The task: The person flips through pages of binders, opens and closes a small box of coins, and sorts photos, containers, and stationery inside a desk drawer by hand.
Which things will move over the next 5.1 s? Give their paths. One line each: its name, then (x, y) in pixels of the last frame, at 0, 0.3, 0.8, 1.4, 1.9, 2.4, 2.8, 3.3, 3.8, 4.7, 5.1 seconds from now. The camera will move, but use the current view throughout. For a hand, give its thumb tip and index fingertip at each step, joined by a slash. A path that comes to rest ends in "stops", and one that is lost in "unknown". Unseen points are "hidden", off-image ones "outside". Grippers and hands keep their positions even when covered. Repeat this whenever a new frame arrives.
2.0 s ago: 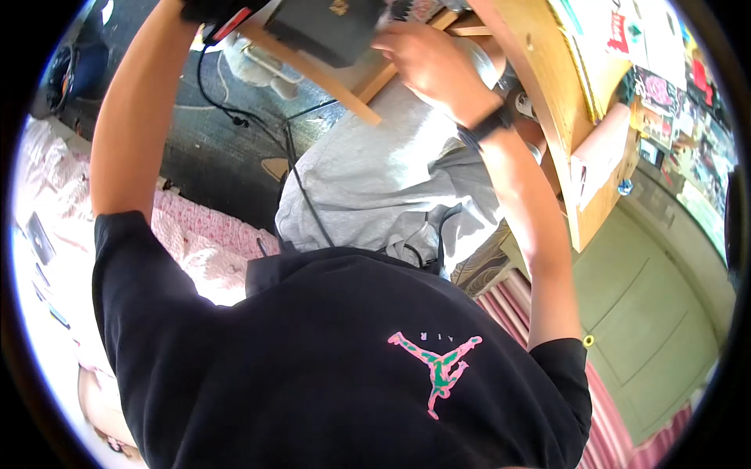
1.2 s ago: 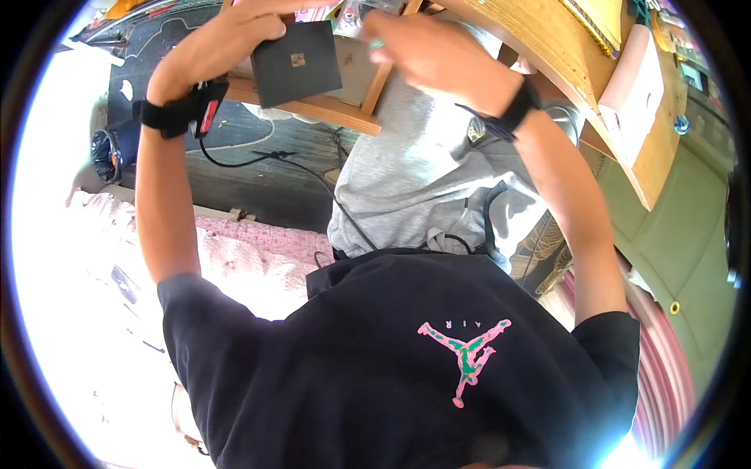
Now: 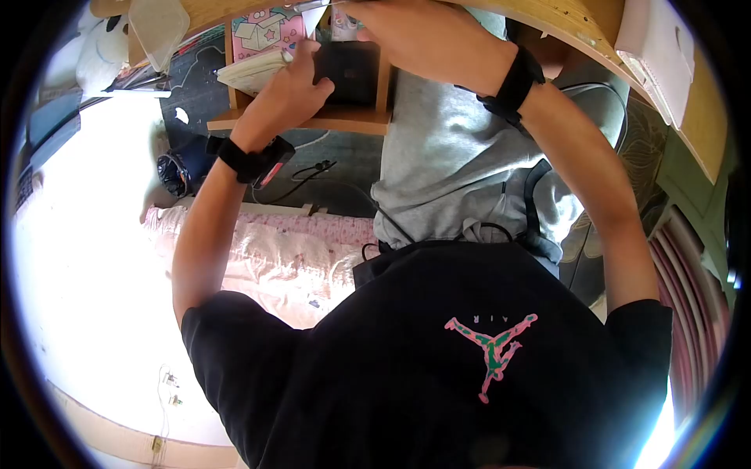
black square box with gold logo: (346, 73) (350, 73) (332, 74) (324, 75) (332, 84) (326, 74) (328, 74) (320, 72) (321, 73) (315, 80) (275, 130)
small green patterned item: hidden hidden (358, 25) (363, 30) (358, 31) (362, 31) (357, 33) (370, 50) (369, 52) hidden hidden
small clear plastic container: (345, 23) (345, 26) (337, 30) (338, 32) (332, 37) (335, 29) (337, 22) (340, 14) (340, 14) hidden hidden
left hand: (323, 77)/(313, 48) (324, 86)/(328, 47) (303, 69)/(314, 38) (300, 72)/(309, 51) (307, 97)/(322, 49) (308, 92)/(308, 50) (309, 88)/(321, 43) (298, 65)/(305, 45) (299, 67)/(303, 56) (285, 85)/(294, 42) (243, 147)/(234, 106)
right hand: (376, 26)/outside (375, 25)/outside (375, 32)/(346, 3) (370, 37)/(345, 10) (364, 36)/(333, 7) (376, 44)/(355, 25) (372, 51)/(348, 28) (366, 57)/(358, 45) (365, 60)/(358, 47) (381, 53)/(359, 28) (389, 45)/(351, 29)

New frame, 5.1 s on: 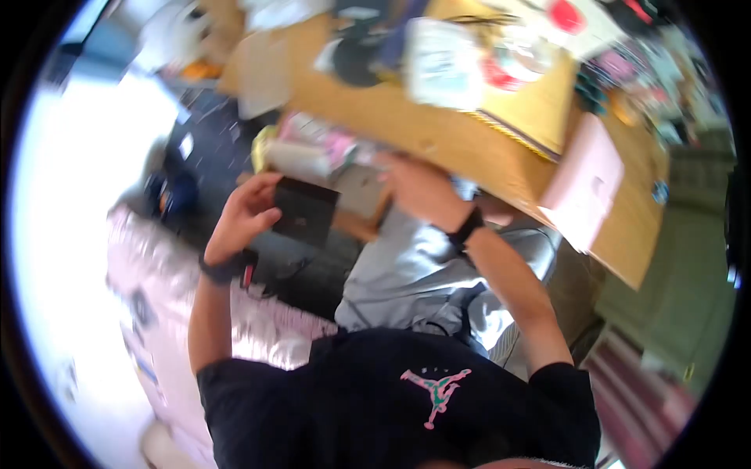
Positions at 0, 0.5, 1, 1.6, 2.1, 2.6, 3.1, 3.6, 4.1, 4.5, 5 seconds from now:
black square box with gold logo: (304, 212) (262, 362) hidden hidden hidden hidden hidden hidden hidden hidden hidden
white translucent pack of cards: (297, 159) (297, 159) (297, 159) (297, 159) (306, 176) (303, 152) (326, 133) (327, 129) hidden hidden hidden
small green patterned item: hidden (381, 172) (381, 168) (382, 181) (378, 196) stops
left hand: (278, 213)/(280, 180) (261, 363)/(273, 354) (280, 386)/(281, 381) (312, 221)/(309, 206) (288, 178)/(297, 162) (282, 147)/(282, 135) (315, 124)/(314, 112) (322, 124)/(316, 105) (320, 118)/(312, 105) (315, 147)/(303, 144) (364, 207)/(358, 194)
right hand: (396, 182)/(377, 163) (381, 179)/(373, 159) (380, 178)/(375, 156) (380, 187)/(377, 174) (375, 202)/(372, 192) (373, 201)/(369, 192) (373, 201)/(369, 189) (372, 201)/(369, 190) (372, 200)/(369, 190) (374, 203)/(370, 189) (377, 204)/(371, 189)

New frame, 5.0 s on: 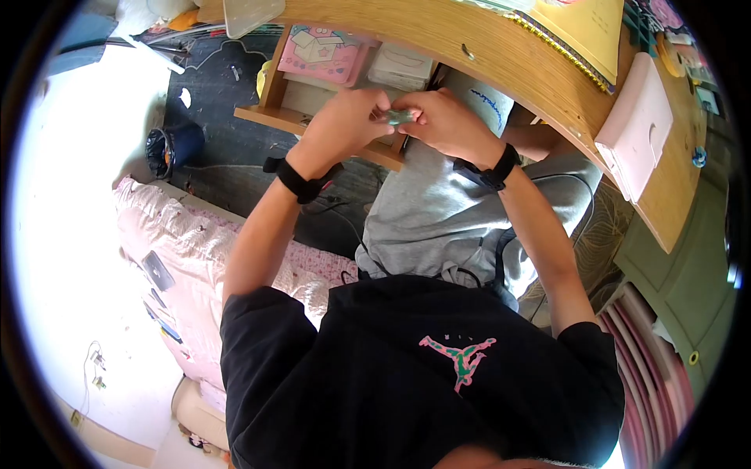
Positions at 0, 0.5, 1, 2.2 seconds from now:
small green patterned item: (399, 117) (378, 112) (353, 108) hidden
left hand: (386, 129)/(379, 114) (367, 115)/(364, 100) (343, 114)/(332, 105) (281, 86)/(267, 81)

